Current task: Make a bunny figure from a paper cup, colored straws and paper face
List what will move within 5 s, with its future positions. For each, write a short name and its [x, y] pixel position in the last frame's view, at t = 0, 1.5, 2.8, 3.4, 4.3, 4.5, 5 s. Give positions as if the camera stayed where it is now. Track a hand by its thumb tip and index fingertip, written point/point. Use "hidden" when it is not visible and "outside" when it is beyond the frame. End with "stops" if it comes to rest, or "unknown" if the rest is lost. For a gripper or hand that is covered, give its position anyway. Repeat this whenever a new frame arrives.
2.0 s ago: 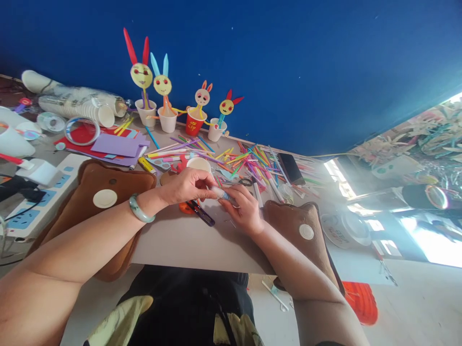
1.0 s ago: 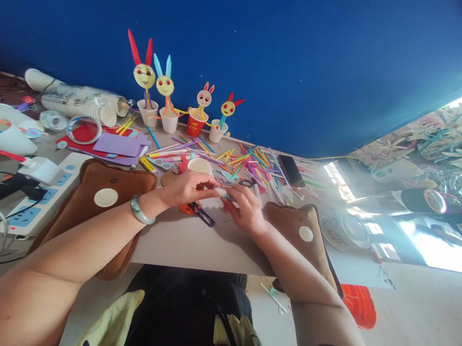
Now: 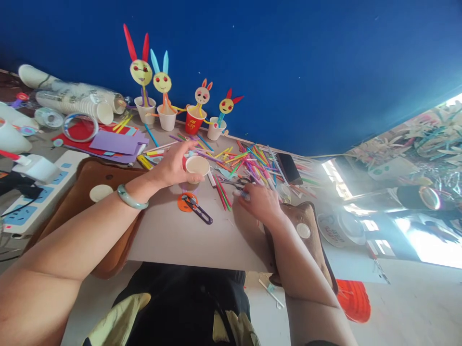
white paper cup: [196, 170] [177, 142] stops
black-handled scissors: [238, 183] [236, 183] [228, 185] [236, 188] [201, 204] [198, 202] [183, 205]
left hand: [202, 178]/[199, 146] [177, 130]/[181, 131] [179, 131]/[186, 132] [178, 131]/[186, 132] [175, 128]/[184, 129] stops
right hand: [242, 195]/[244, 194] [242, 180]/[241, 184] [231, 186]/[231, 189] [245, 185]/[244, 187] [227, 197]/[225, 197] [223, 194]/[222, 197] [208, 217]/[212, 214]

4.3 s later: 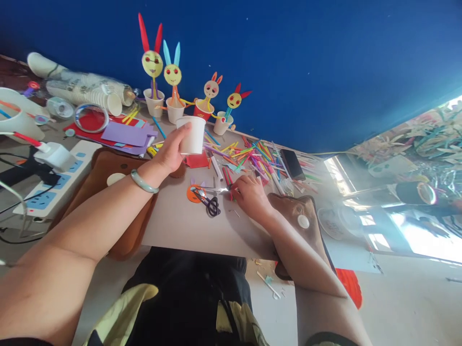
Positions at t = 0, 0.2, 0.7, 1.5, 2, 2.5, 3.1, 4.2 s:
white paper cup: [192, 136] [192, 135] [193, 135] [192, 136] [194, 136] [195, 137] [197, 142] [212, 177]
black thread snips: [206, 202] [206, 202] [206, 202] [216, 213] [233, 207] [202, 232] [223, 190] [237, 165]
black-handled scissors: [216, 192] [212, 191] [202, 191] stops
orange paper bunny face: [194, 194] [194, 194] [194, 194] [201, 210] [195, 217] [194, 203] [198, 202] [198, 202]
left hand: [189, 120]/[195, 122] [189, 120]/[196, 122] [190, 120]/[196, 122] [191, 122]/[197, 122] [192, 120]/[197, 122] [193, 122]/[200, 126] [195, 128]/[203, 132] [217, 173]/[231, 163]
right hand: [234, 189]/[232, 190] [230, 187]/[228, 189] [216, 208]/[219, 206] [231, 221]/[222, 215] [238, 224]/[232, 220] [212, 229]/[205, 229] [212, 193]/[218, 194] [232, 168]/[232, 175]

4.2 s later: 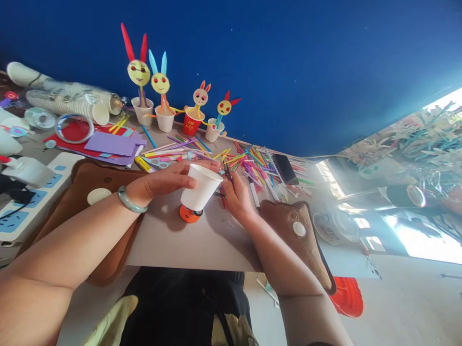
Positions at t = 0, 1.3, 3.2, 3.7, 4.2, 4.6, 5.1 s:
white paper cup: [200, 188] [198, 194] [197, 163] [192, 153] stops
black thread snips: [228, 173] [240, 181] hidden [348, 270] [215, 199] [226, 168] [218, 167]
left hand: [204, 185]/[220, 173] [199, 195]/[221, 178] [193, 160]/[202, 150] [184, 137]/[194, 140] [182, 135]/[192, 138] [184, 137]/[194, 140] [194, 149]/[201, 149]

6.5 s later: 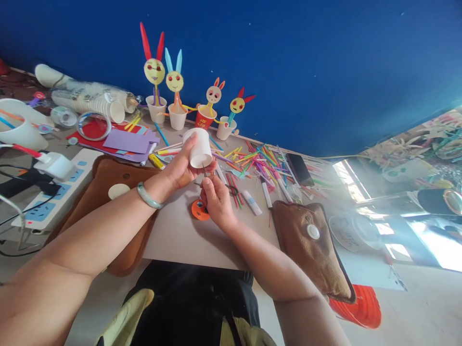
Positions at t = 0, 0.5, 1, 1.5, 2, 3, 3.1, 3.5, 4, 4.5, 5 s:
left hand: [193, 127]/[207, 142] [196, 129]/[210, 145] [198, 133]/[209, 143] [198, 133]/[206, 142] [198, 133]/[208, 143] [206, 138]/[210, 148] [207, 138]/[209, 149] [208, 138]/[208, 145] [210, 139]/[208, 146] [210, 138]/[209, 146] [193, 128]/[204, 141]
right hand: [205, 175]/[203, 188] [204, 173]/[204, 187] [207, 168]/[203, 184] [206, 169]/[203, 185] [207, 169]/[204, 184] [204, 174]/[207, 186] [205, 175]/[206, 184] [210, 175]/[214, 179] [209, 167]/[207, 183] [206, 173]/[210, 184] [206, 177]/[213, 184]

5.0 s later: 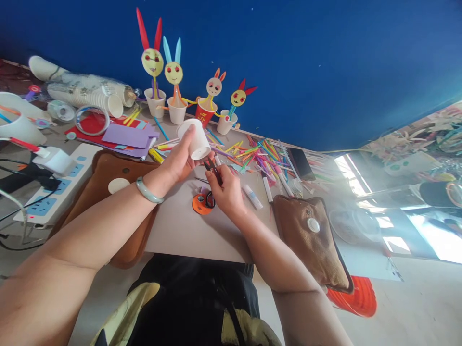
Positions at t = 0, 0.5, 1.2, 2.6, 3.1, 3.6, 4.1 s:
white paper cup: [196, 139] [200, 141] [204, 142] [209, 150] [206, 148] [208, 150] [203, 145]
black thread snips: [213, 168] [211, 167] [212, 168] [232, 163] [225, 168] [224, 166] [223, 165]
left hand: [193, 122]/[204, 135] [199, 124]/[207, 133] [213, 130]/[211, 139] [203, 154]/[221, 141] [216, 160]/[216, 146] [215, 167]/[217, 143] [214, 158]/[210, 140]
right hand: [206, 171]/[214, 179] [207, 171]/[211, 181] [207, 171]/[209, 176] [228, 166]/[228, 171] [220, 169]/[221, 172] [220, 169]/[222, 173] [218, 167]/[218, 168]

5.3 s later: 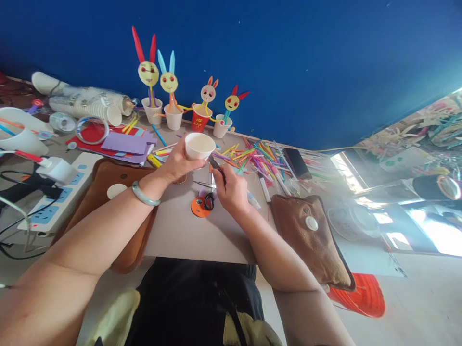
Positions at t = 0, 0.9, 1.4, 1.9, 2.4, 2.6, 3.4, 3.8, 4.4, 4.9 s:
left hand: [208, 161]/[202, 140] [207, 162]/[201, 141] [206, 162]/[202, 142] [206, 161]/[202, 141] [206, 163]/[203, 140] [207, 163]/[203, 141] [207, 165]/[205, 143] [208, 162]/[203, 141] [205, 153]/[209, 150] [209, 160]/[205, 144]

